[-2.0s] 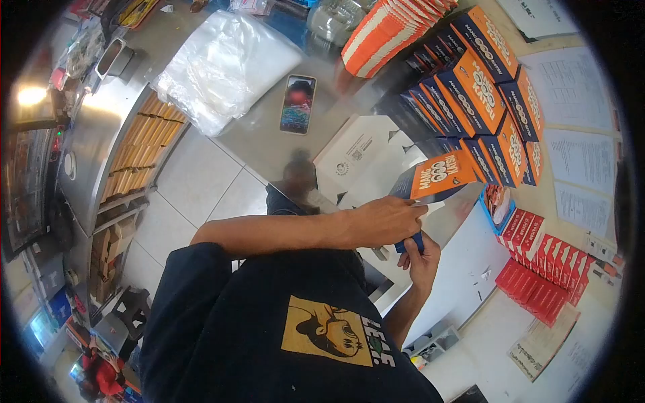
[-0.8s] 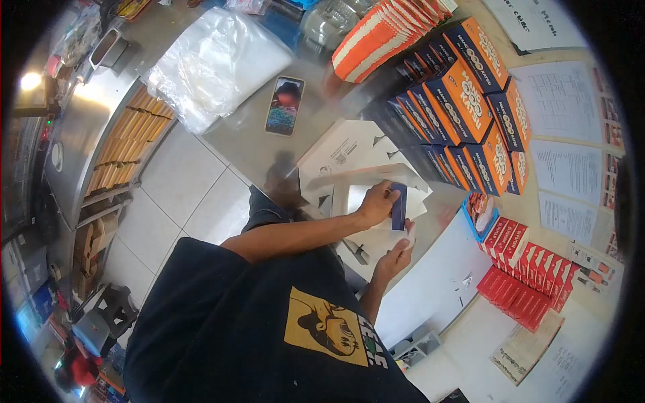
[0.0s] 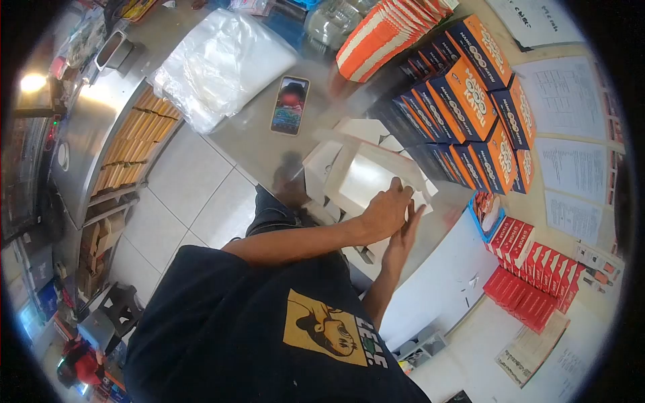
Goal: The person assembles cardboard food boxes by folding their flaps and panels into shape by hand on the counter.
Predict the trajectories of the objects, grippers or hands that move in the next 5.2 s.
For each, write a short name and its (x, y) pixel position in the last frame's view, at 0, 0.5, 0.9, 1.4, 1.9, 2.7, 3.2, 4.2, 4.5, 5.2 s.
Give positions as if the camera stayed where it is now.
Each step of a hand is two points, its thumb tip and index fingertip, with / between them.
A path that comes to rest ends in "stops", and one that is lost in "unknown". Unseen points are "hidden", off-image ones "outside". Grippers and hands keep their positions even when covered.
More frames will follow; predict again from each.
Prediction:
orange and navy cardboard food box: (371, 181) (386, 189) (375, 191) (381, 200) (374, 211) (386, 198) (400, 192) (382, 189) (347, 202) (341, 134)
left hand: (404, 208)/(404, 197) (384, 223)/(384, 216) (391, 218)/(385, 216) (424, 182)/(412, 165) (400, 205)/(389, 188) (363, 197)/(370, 170) (377, 193)/(375, 148) (382, 204)/(394, 141) (361, 221)/(384, 172) (351, 179)/(363, 126)
right hand: (400, 219)/(422, 204) (405, 212)/(405, 216) (388, 217)/(383, 225) (405, 193)/(411, 186) (406, 212)/(418, 215) (390, 220)/(392, 218) (408, 228)/(418, 214) (413, 201)/(426, 181) (388, 195)/(391, 175) (371, 148)/(374, 149)

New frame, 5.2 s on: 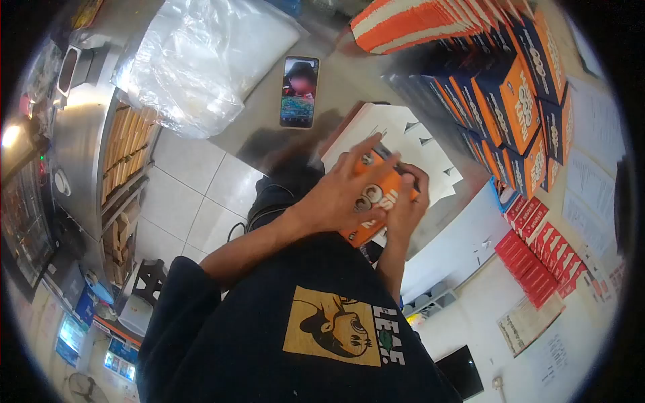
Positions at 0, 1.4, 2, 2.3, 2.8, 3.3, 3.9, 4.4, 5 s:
orange and navy cardboard food box: (375, 196) (483, 220) (574, 197) (565, 177) stops
orange and navy cardboard food box: (395, 151) (395, 151) (395, 151) (395, 151) (395, 151) (390, 179) (397, 181) (400, 191) (420, 227)
left hand: (380, 211)/(397, 156) (445, 223)/(446, 179) (368, 225)/(389, 211) (379, 222)/(384, 211) (386, 216)/(393, 211) (410, 205)/(405, 201) (408, 221)/(407, 218) (371, 216)/(376, 203) (403, 249)/(418, 242)
right hand: (403, 173)/(405, 165) (482, 226)/(487, 207) (576, 202)/(567, 214) (561, 186)/(562, 200) (535, 212)/(540, 211) (403, 246)/(415, 232) (404, 228)/(410, 229) (414, 235)/(414, 240) (406, 259)/(406, 266)

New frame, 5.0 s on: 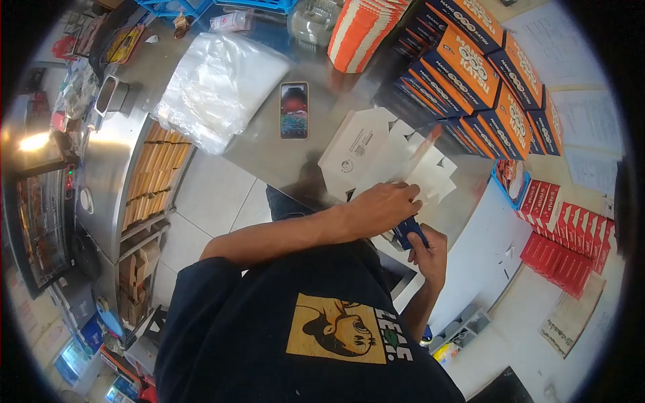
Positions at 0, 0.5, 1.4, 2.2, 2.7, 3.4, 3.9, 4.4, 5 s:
orange and navy cardboard food box: (408, 186) (396, 175) (380, 161) (378, 158) (383, 157) (398, 168) (381, 183) (383, 178) (385, 202)
left hand: (399, 214)/(412, 205) (384, 229)/(389, 202) (415, 168)/(405, 171) (413, 164)/(410, 166) (417, 170)/(412, 181) (402, 209)/(404, 202) (398, 201)/(398, 191) (416, 145)/(400, 140) (400, 169)/(387, 163)
right hand: (408, 232)/(411, 245) (410, 210)/(433, 196) (398, 204)/(411, 188) (412, 201)/(413, 181) (410, 193)/(422, 172) (427, 174)/(425, 184) (406, 192)/(400, 202) (411, 160)/(419, 146) (418, 176)/(429, 176)

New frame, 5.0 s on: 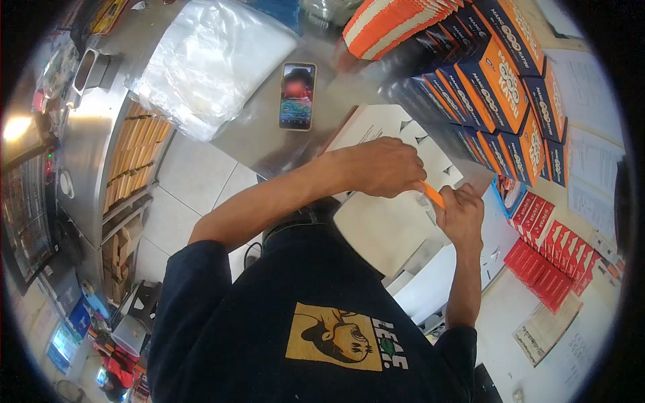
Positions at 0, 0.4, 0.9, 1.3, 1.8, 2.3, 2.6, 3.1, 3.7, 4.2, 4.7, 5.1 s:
orange and navy cardboard food box: (391, 214) (397, 198) (401, 172) (401, 170) (418, 181) (376, 217) (379, 223) (410, 210) (514, 94) (512, 79) stops
left hand: (420, 194)/(404, 182) (404, 187)/(403, 180) (394, 177)/(383, 144) (374, 170)/(371, 139) (401, 199)/(393, 130) (395, 242)/(418, 201) (397, 247)/(417, 206) (407, 242)/(420, 182) (376, 231)/(389, 214) (382, 228)/(385, 216) (385, 215)/(386, 211) (394, 225)/(391, 213)
right hand: (433, 198)/(444, 200) (440, 198)/(441, 194) (420, 193)/(421, 184) (420, 191)/(424, 187) (433, 213)/(445, 197) (409, 233)/(420, 203) (414, 234)/(419, 210) (480, 228)/(473, 208) (545, 139)/(555, 151) (538, 129)/(557, 140) (472, 119)/(478, 114) (435, 187)/(445, 174)

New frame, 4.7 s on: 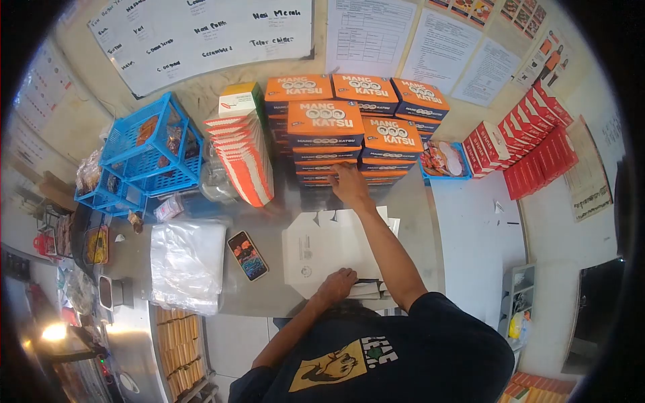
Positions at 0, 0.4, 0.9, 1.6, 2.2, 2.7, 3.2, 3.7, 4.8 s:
orange and navy cardboard food box: (335, 252) (334, 255) (334, 253) (333, 255) (344, 251) (351, 254) (331, 255) (336, 251) (350, 253)
left hand: (353, 281)/(353, 279) (361, 282)/(354, 277) (358, 265)/(354, 265) (325, 272)/(324, 265) (347, 292)/(347, 273) (348, 274)/(330, 254) (350, 241)/(350, 249) (366, 259)/(361, 260) (248, 262)/(248, 268)
right hand: (331, 178)/(334, 169) (353, 237)/(356, 222) (381, 267)/(386, 267) (372, 274)/(380, 275) (359, 286)/(361, 279) (379, 256)/(383, 241) (357, 264)/(355, 247) (357, 238)/(365, 230) (370, 259)/(374, 261)

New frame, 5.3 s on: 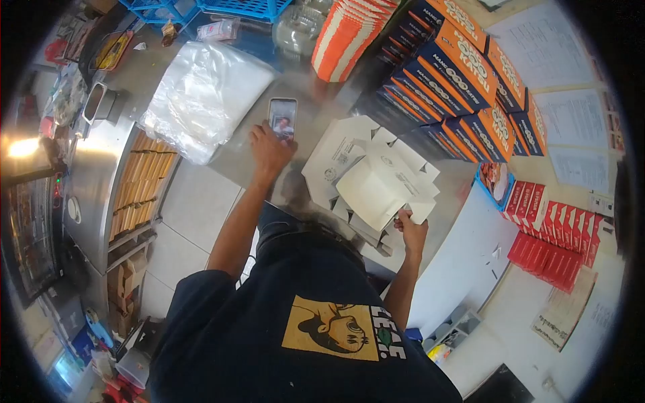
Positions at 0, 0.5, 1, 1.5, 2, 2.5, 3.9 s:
orange and navy cardboard food box: (381, 189) (387, 189) (366, 205) (388, 197) (384, 200) (379, 203) (388, 193)
left hand: (295, 142)/(264, 120) (389, 181)/(383, 146) (390, 188)/(379, 175) (298, 152)/(292, 147) (286, 154)/(276, 144) (350, 178)/(347, 151) (372, 181)/(367, 155)
right hand: (402, 209)/(401, 213) (418, 198)/(432, 185) (397, 193)/(412, 196) (407, 203)/(422, 209) (406, 207)/(414, 205) (400, 204)/(402, 194) (406, 210)/(414, 205)

